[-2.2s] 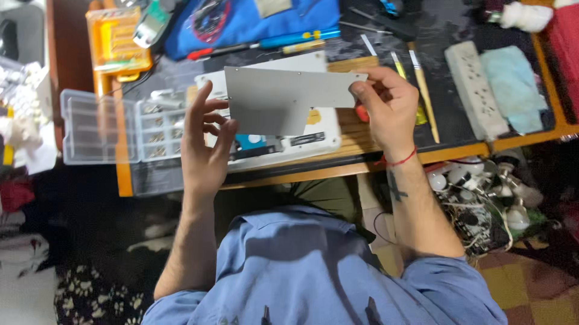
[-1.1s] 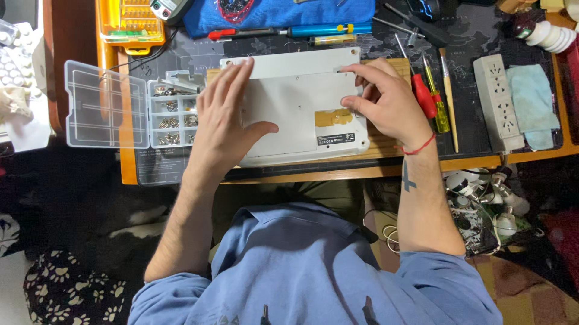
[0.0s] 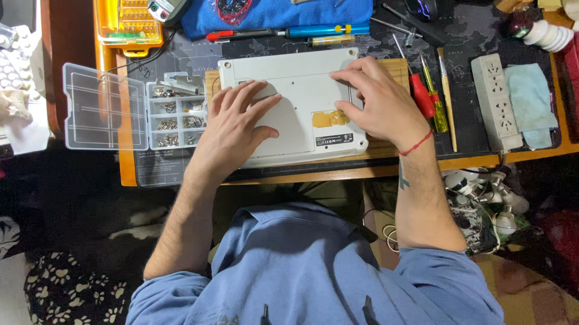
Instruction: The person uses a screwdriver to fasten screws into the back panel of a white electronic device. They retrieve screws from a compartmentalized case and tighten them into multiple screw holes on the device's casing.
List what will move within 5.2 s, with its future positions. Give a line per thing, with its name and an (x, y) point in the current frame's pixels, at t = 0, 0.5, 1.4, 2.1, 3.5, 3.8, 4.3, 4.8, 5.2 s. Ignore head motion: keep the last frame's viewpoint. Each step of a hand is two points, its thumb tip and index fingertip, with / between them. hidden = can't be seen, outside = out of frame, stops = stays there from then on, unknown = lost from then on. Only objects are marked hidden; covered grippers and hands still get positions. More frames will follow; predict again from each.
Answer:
red and orange precision screwdriver: hidden hidden hidden hidden hidden hidden (381, 89) (386, 103) (379, 86)
left hand: (278, 133)/(278, 96) (282, 147)/(276, 73) (271, 142)/(277, 75) (267, 142)/(276, 77) (273, 143)/(280, 103) (307, 141)/(295, 101) (362, 148)/(348, 86) (390, 175)/(398, 123) (253, 104)/(263, 101)
right hand: (339, 106)/(334, 76) (332, 101)/(331, 76) (342, 98)/(332, 71) (346, 96)/(335, 69) (336, 101)/(331, 89) (334, 108)/(334, 104) (382, 104)/(377, 97) (386, 112)/(389, 99) (375, 90)/(380, 77)

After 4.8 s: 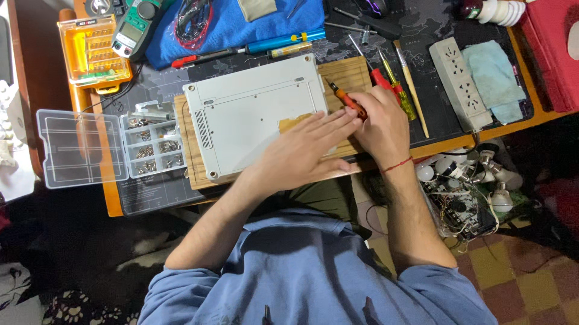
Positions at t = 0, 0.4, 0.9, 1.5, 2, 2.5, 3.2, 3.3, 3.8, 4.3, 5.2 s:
red and orange precision screwdriver: (349, 102) (332, 88) (202, 90) (143, 101) (152, 109) (150, 98) (235, 51) (246, 49) (274, 44) (277, 48) (280, 57)
small metal screw: hidden hidden hidden hidden hidden hidden (218, 98) (227, 93) (247, 86) (250, 83) (235, 70)
left hand: (354, 171)/(358, 120) (217, 122)/(224, 119) (153, 161)/(174, 163) (156, 154)/(152, 142) (157, 152)/(156, 142) (155, 153)/(156, 143) (194, 107)/(194, 104) (215, 101)/(208, 95) (249, 98)/(249, 86) (249, 89)/(252, 85) (233, 74)/(238, 73)
right hand: (351, 110)/(351, 97) (329, 92)/(332, 79) (198, 98)/(194, 86) (144, 115)/(134, 98) (155, 122)/(146, 107) (151, 107)/(144, 91) (234, 55)/(231, 33) (244, 52)/(243, 32) (272, 45)/(272, 27) (276, 54)/(278, 31) (283, 70)/(289, 44)

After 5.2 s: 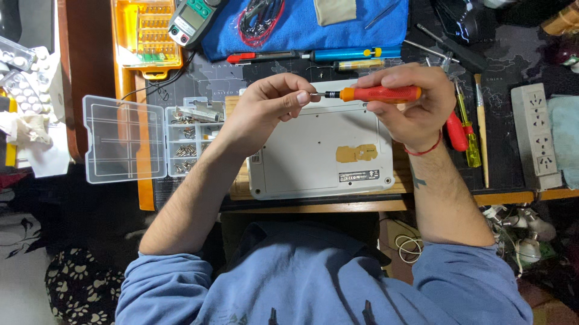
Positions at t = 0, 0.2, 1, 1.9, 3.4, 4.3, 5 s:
red and orange precision screwdriver: (371, 94) (371, 94) (364, 98) (365, 97) (348, 91) (341, 82) (338, 82)
small metal screw: (312, 94) (313, 95) (312, 95) (318, 99) (317, 114) stops
left hand: (307, 96)/(311, 94) (308, 94)/(313, 91) (310, 97)/(314, 93) (311, 97)/(311, 97) (303, 104)/(306, 105) (302, 132)/(306, 124) (303, 133)/(304, 123)
right hand: (369, 107)/(386, 82) (362, 105)/(385, 83) (362, 107)/(378, 83) (366, 105)/(385, 61) (339, 101)/(351, 60) (334, 94)/(342, 53) (331, 92)/(339, 54)

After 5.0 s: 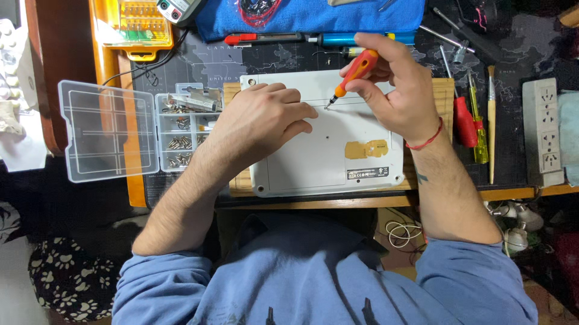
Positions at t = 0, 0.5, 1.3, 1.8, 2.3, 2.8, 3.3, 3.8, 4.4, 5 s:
red and orange precision screwdriver: (355, 73) (347, 87) (342, 96) stops
small metal screw: (326, 108) (327, 107) (327, 109) (330, 111) (331, 114) stops
left hand: (311, 126)/(312, 115) (313, 128)/(321, 109) (312, 126)/(318, 107) (307, 150)/(310, 125) (304, 143)/(308, 129) stops
right hand: (347, 84)/(358, 41) (338, 101)/(348, 64) (331, 109)/(343, 78) (331, 103)/(341, 77) (337, 101)/(342, 77) (345, 96)/(344, 85) (331, 107)/(345, 90) (350, 96)/(347, 93) (334, 104)/(349, 92) (331, 109)/(346, 92)

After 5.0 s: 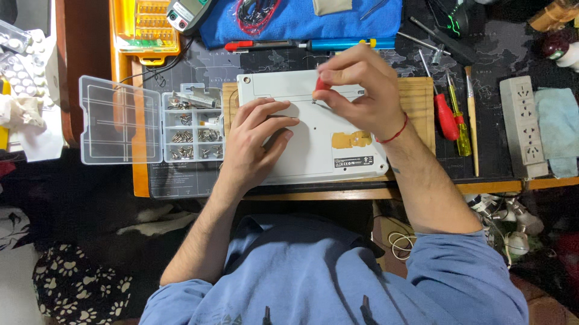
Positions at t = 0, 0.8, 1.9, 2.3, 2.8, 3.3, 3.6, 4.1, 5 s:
right hand: (312, 95)/(324, 79) (328, 86)/(328, 80) (318, 94)/(324, 80) (319, 93)/(331, 80) (319, 89)/(328, 84) (327, 90)/(332, 81) (327, 87)/(332, 81) (314, 95)/(328, 82) (315, 95)/(326, 82)

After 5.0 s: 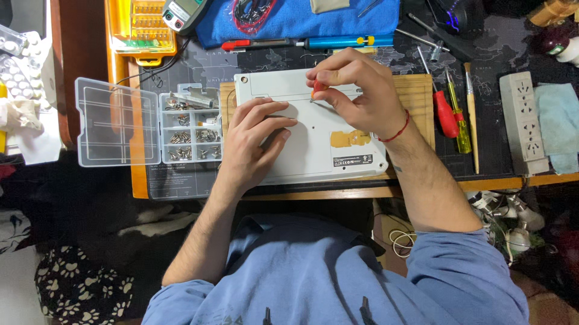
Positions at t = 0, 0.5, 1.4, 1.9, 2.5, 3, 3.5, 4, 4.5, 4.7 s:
red and orange precision screwdriver: (318, 87) (316, 87) (238, 100) (198, 101) (200, 99) (252, 81) (347, 85) (357, 84) (355, 89) (359, 92)
small metal screw: hidden hidden hidden hidden hidden (234, 125) (308, 123) (319, 118) stops
left hand: (286, 130)/(294, 123) (286, 131)/(294, 123) (194, 149)/(200, 149) (197, 138)/(199, 136) (200, 138)/(199, 136) (202, 139)/(204, 130) (304, 132)/(307, 117) (313, 127)/(312, 121) (312, 125)/(312, 124) (309, 123)/(313, 121)
right hand: (311, 94)/(322, 81) (313, 94)/(319, 80) (237, 114)/(224, 78) (201, 111)/(188, 93) (203, 112)/(192, 91) (250, 93)/(243, 62) (347, 91)/(347, 64) (353, 93)/(356, 65) (350, 98)/(353, 70) (359, 100)/(362, 70)

